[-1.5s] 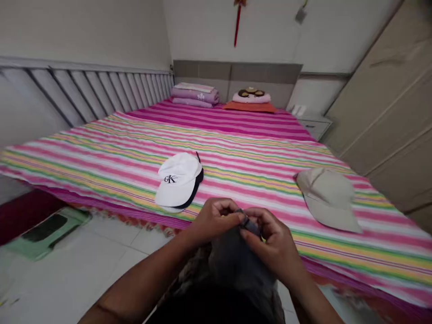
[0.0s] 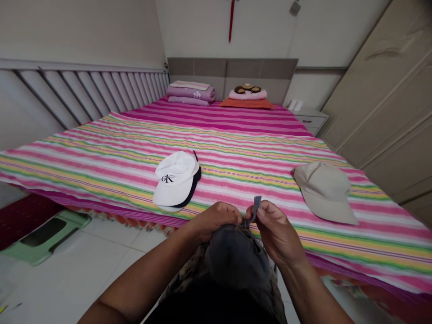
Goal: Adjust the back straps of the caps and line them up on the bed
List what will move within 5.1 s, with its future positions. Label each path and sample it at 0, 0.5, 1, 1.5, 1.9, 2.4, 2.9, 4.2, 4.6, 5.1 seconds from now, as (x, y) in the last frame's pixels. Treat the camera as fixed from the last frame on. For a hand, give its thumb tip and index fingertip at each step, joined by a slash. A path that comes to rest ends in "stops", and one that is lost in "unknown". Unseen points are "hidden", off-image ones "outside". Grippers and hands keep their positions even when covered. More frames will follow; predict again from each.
gray Always baseball cap: (237, 257) (235, 256) (235, 255) (232, 259) (234, 260) (234, 255) (235, 255) (230, 250) (226, 252) (224, 255)
right hand: (257, 209)/(256, 213) (252, 213)/(256, 222) (244, 217)/(249, 223) (244, 223)/(252, 230) (243, 222)/(252, 230) (248, 215)/(248, 215) (245, 218)/(249, 221) (244, 222)/(238, 219) (241, 230)/(239, 227) (239, 227)/(233, 224)

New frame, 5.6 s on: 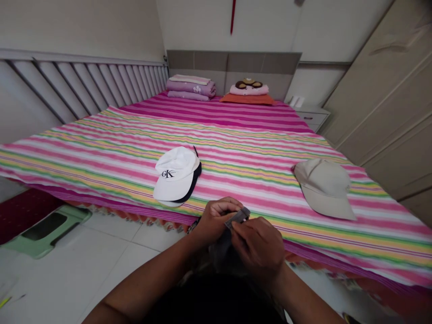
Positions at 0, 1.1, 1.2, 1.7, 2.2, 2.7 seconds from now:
gray Always baseball cap: (224, 250) (234, 253) (234, 254) (234, 250) (235, 255) (240, 252)
left hand: (244, 214)/(243, 215) (236, 216)/(230, 212) (234, 218)/(230, 213) (234, 213)/(229, 216) (239, 216)/(237, 217) (234, 217)/(240, 217)
right hand: (235, 227)/(230, 228) (236, 225)/(236, 212) (236, 223)/(237, 214) (237, 221)/(237, 214) (245, 217)/(245, 213) (250, 213)/(256, 211)

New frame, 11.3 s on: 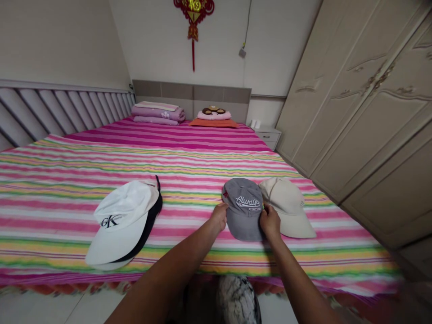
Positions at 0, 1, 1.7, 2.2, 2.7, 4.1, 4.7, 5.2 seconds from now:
white CK baseball cap: (121, 219) (121, 219) (121, 219) (116, 217) (123, 209) (178, 284) (182, 284) (191, 273)
left hand: (229, 200)/(232, 203) (205, 224)/(201, 217) (119, 262)/(124, 261) (101, 256)/(103, 256) (133, 261)/(131, 247) unknown
right hand: (262, 206)/(260, 204) (248, 249)/(255, 234) (212, 280)/(209, 265) (211, 286)/(209, 271) (200, 273)/(197, 265) (212, 244)/(202, 244) (210, 251)/(201, 257) (219, 250)/(208, 258)

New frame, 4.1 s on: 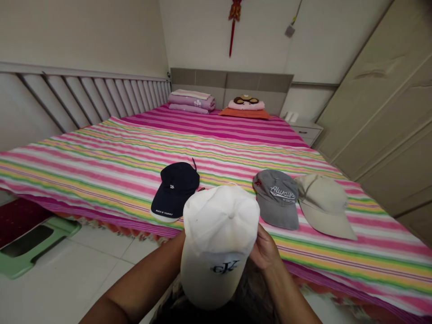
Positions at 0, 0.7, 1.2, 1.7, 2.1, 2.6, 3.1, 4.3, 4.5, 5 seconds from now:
white CK baseball cap: (219, 241) (223, 242) (228, 237) (234, 236) (234, 237) (233, 237) (237, 247) (231, 276) stops
right hand: (251, 217)/(241, 216) (249, 222)/(240, 226) (256, 224)/(245, 228) (258, 227)/(248, 226) (257, 226)/(250, 223) (257, 228)/(250, 226) (272, 245)/(264, 237) (278, 231)/(268, 237) (263, 235)/(261, 238) (245, 228)/(248, 235)

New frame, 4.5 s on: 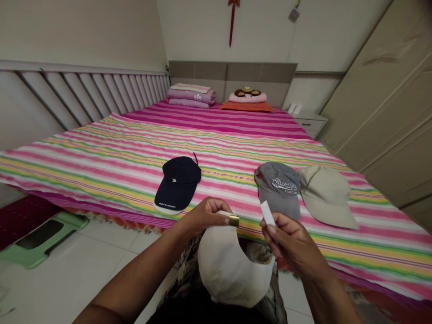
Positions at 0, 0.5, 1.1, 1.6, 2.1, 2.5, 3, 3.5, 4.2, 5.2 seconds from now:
white CK baseball cap: (232, 265) (231, 264) (229, 259) (228, 258) (228, 260) (229, 259) (229, 256) (229, 261) (230, 262) (235, 245)
left hand: (232, 221)/(231, 218) (240, 226)/(241, 214) (232, 211)/(234, 204) (232, 211)/(231, 202) (234, 216)/(236, 205) (233, 215)/(234, 206) (232, 214)/(232, 204) (234, 223)/(235, 212) (230, 216)/(228, 219) unknown
right hand: (264, 223)/(262, 226) (246, 217)/(248, 224) (255, 207)/(259, 218) (250, 205)/(255, 221) (244, 210)/(247, 223) (245, 208)/(244, 220) (245, 209)/(243, 220) (238, 214)/(243, 223) (236, 216)/(241, 225) (270, 200)/(266, 207)

